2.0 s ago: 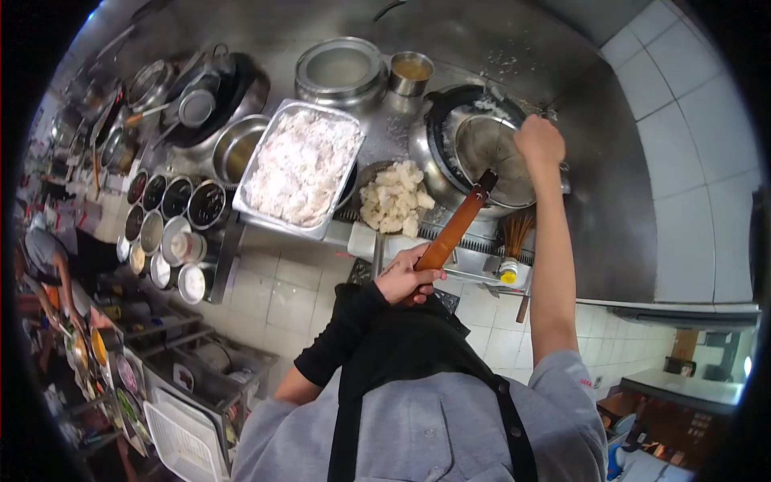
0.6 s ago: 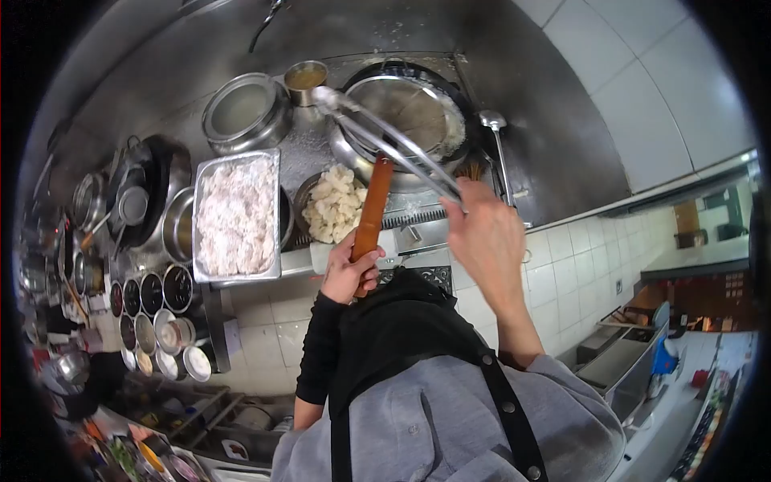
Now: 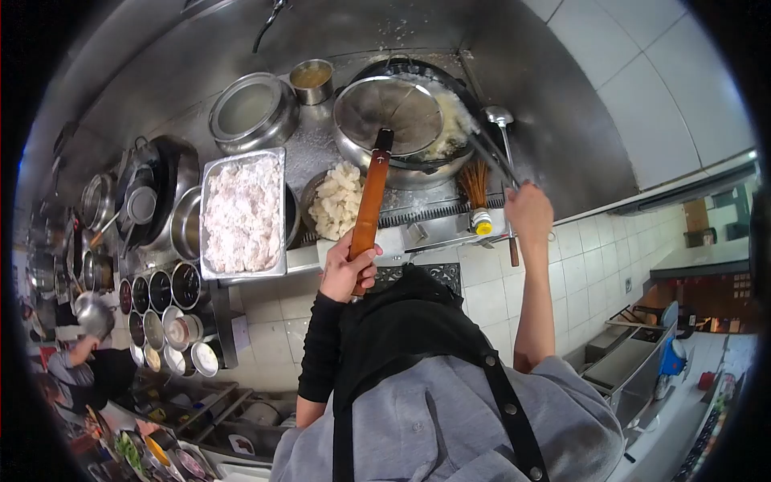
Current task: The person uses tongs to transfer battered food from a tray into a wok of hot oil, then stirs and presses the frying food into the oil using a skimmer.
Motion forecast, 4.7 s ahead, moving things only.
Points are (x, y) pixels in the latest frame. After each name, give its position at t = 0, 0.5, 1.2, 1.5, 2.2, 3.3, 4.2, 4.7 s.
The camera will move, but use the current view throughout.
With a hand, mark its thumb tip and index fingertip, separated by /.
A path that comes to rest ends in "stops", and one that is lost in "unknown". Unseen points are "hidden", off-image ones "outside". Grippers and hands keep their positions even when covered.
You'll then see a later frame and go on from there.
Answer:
mesh skimmer with wooden handle: (384, 140) (381, 157) (371, 165) (375, 161) (361, 159) (396, 155) (372, 155) (373, 159)
long metal tongs: (484, 145) (406, 155) (265, 248) (249, 216) (269, 217) (395, 84) (324, 177) (268, 233)
battered food piece: hidden hidden hidden hidden (209, 214) (352, 87) hidden hidden
left hand: (373, 252)/(372, 229) (383, 258)/(379, 227) (378, 268)/(380, 252) (380, 261)/(383, 262) (369, 263)/(372, 263) (387, 258)/(387, 234) (378, 256)/(378, 233) (378, 257)/(381, 251)
right hand: (511, 191)/(521, 194) (456, 209)/(468, 197) (329, 251)/(317, 224) (294, 226)/(301, 209) (325, 232)/(329, 215) (428, 105)/(440, 102) (377, 196)/(386, 177) (322, 237)/(324, 221)

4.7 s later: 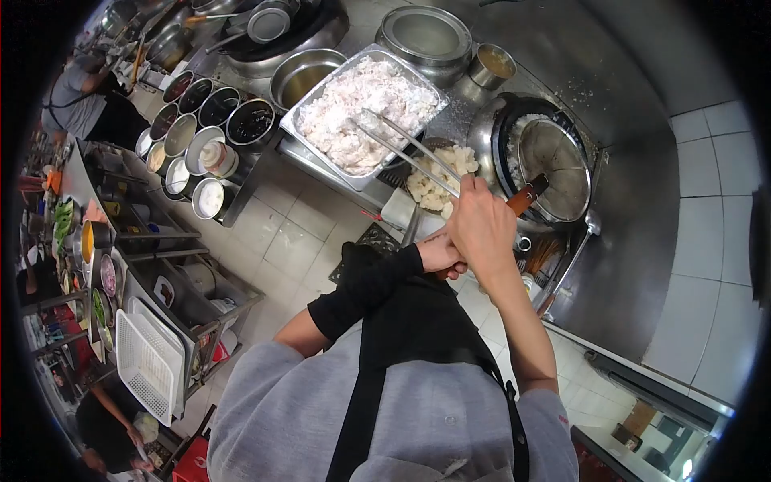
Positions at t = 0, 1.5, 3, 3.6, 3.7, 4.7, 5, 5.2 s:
mesh skimmer with wooden handle: (538, 184) (559, 184) (583, 222) (587, 237) (591, 242) (546, 199) (544, 183) (543, 173)
long metal tongs: (412, 154) (590, 210) (486, 239) (492, 244) stops
battered food piece: (359, 118) (615, 152) hidden hidden hidden hidden hidden hidden
left hand: (475, 255)/(479, 252) (482, 252)/(492, 233) (505, 277)/(513, 260) (517, 290)/(513, 293) (522, 290)/(516, 305) (286, 292)/(287, 304) (277, 310)/(276, 315) (272, 300)/(274, 306)
right hand: (458, 202)/(470, 192) (599, 279)/(602, 281) (496, 271)/(503, 267) (497, 314)/(487, 301) (508, 313)/(502, 297) (567, 299)/(569, 290) (530, 260)/(530, 252) (525, 239)/(525, 230)

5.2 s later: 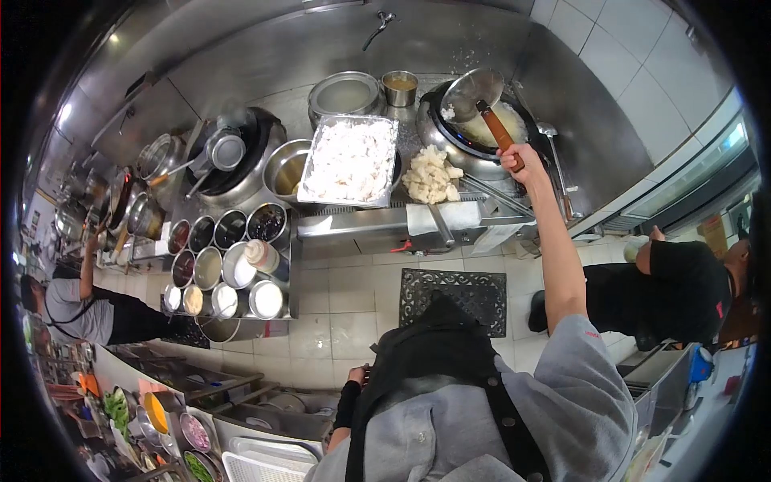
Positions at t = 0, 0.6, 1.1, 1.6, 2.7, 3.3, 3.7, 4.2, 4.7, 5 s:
mesh skimmer with wooden handle: (482, 107) (514, 96) (529, 120) (510, 100) (543, 122) (532, 80) (553, 97) (523, 111) (508, 115) (502, 112)
left hand: (368, 362)/(373, 367) (364, 345)/(371, 346) (375, 348)/(379, 350) (378, 347)/(382, 350) (387, 344)/(391, 349) (379, 336)/(386, 340) (386, 360)/(388, 359) (372, 343)/(376, 343) (384, 353)/(387, 352) (385, 360)/(386, 359)
right hand: (506, 150)/(502, 148) (513, 153)/(511, 151) (521, 152)/(520, 154) (520, 162)/(518, 158) (560, 180)/(559, 176) (547, 117)/(544, 113) (555, 151)/(556, 143) (588, 167)/(575, 153) (578, 160)/(566, 150) (547, 164)/(540, 154)

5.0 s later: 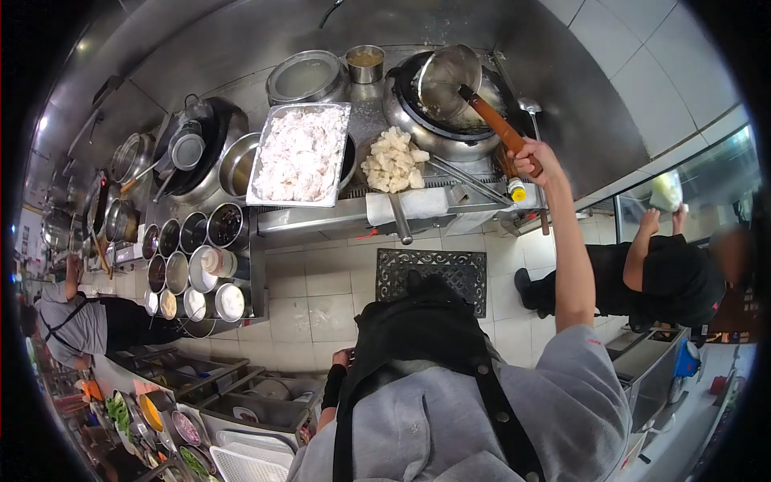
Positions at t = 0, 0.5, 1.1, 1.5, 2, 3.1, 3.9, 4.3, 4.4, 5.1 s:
mesh skimmer with wooden handle: (466, 93) (427, 44) (479, 73) (463, 78) (458, 73) (466, 65) (431, 90) (468, 80) (477, 71) (490, 99)
left hand: (353, 352)/(355, 350) (349, 339)/(353, 338) (357, 347)/(358, 343) (333, 337)/(337, 334) (350, 354)/(350, 351) (352, 309)/(356, 308) (443, 188)/(439, 173) (450, 177)/(456, 185) (447, 159)/(461, 173) (335, 227)/(350, 253)
right hand: (519, 155)/(512, 142) (472, 110)/(463, 106) (469, 107)/(476, 109) (427, 92)/(426, 90) (431, 107)/(434, 108) (477, 136)/(477, 133) (466, 200)/(467, 218) (451, 186)/(442, 182) (455, 175)/(450, 163) (487, 133)/(485, 135)

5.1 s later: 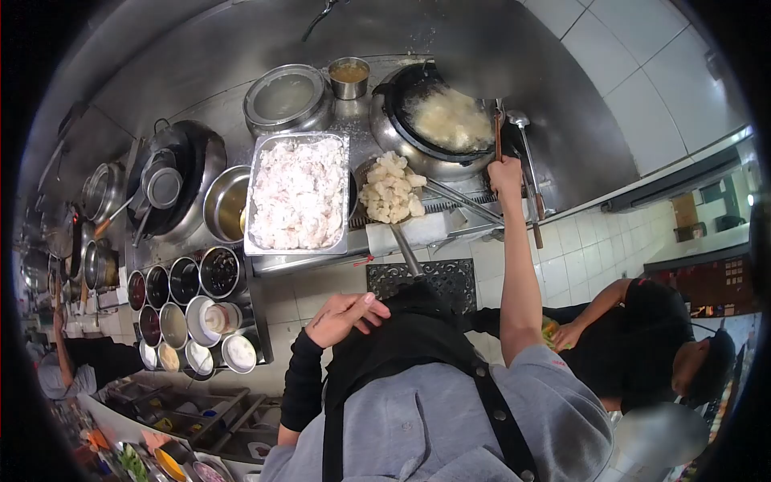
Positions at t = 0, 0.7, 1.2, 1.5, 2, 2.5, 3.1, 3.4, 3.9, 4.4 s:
mesh skimmer with wooden handle: (498, 129) (465, 102) (512, 94) (517, 114) (528, 136) (528, 85) (491, 101) (474, 93) (450, 92) (517, 96)
left hand: (370, 293)/(384, 313) (354, 291)/(361, 306) (372, 288)/(377, 302) (394, 289)/(399, 301) (451, 286)/(454, 280) (638, 455)/(614, 448) (528, 381)/(526, 382) (440, 367)/(447, 366) (364, 366)/(368, 365) outside
right hand: (495, 165)/(492, 165) (473, 176)/(472, 165) (542, 153)/(539, 136) (561, 170)/(554, 159) (557, 212)/(549, 196) (511, 136)/(511, 133) (492, 142)/(488, 140) (455, 101)/(458, 101) (443, 118)/(440, 116) (519, 154)/(506, 139)

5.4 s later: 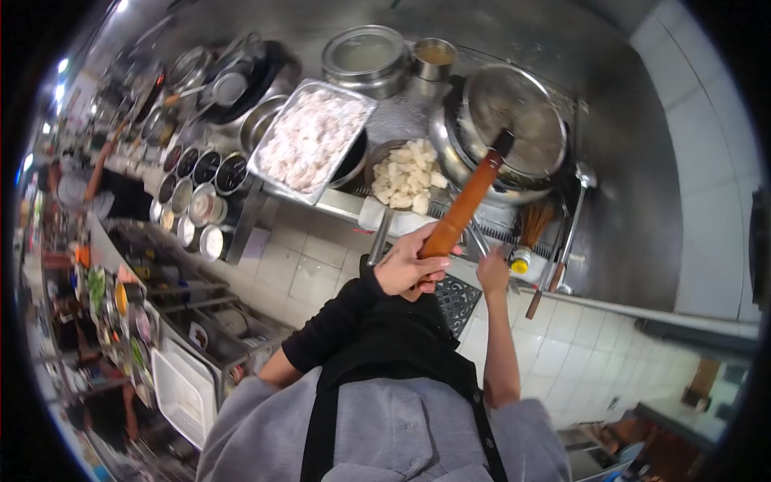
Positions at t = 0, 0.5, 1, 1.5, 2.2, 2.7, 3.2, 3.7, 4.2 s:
mesh skimmer with wooden handle: (502, 143) (464, 138) (426, 149) (429, 144) (483, 149) (493, 157) (493, 159) (500, 172) (464, 152)
long metal tongs: (478, 239) (514, 212) (343, 152) (358, 138) (390, 123) (422, 125) (410, 133) (519, 87) (371, 158)
battered food piece: hidden hidden hidden hidden (322, 95) (359, 87) (348, 95) (482, 71) hidden
left hand: (448, 264)/(457, 235) (427, 241)/(438, 218) (383, 249)/(392, 241) (391, 235)/(401, 222) (432, 235)/(447, 218) (439, 238)/(455, 223) (440, 241)/(456, 225) (439, 256)/(457, 238) (425, 240)/(435, 228)
right hand: (480, 257)/(492, 252) (502, 288)/(514, 285) (366, 186)/(378, 165) (381, 174)/(397, 157) (406, 144)/(422, 135) (450, 157)/(466, 149) (446, 167)/(460, 160) (531, 109)/(539, 111) (404, 179)/(413, 159)

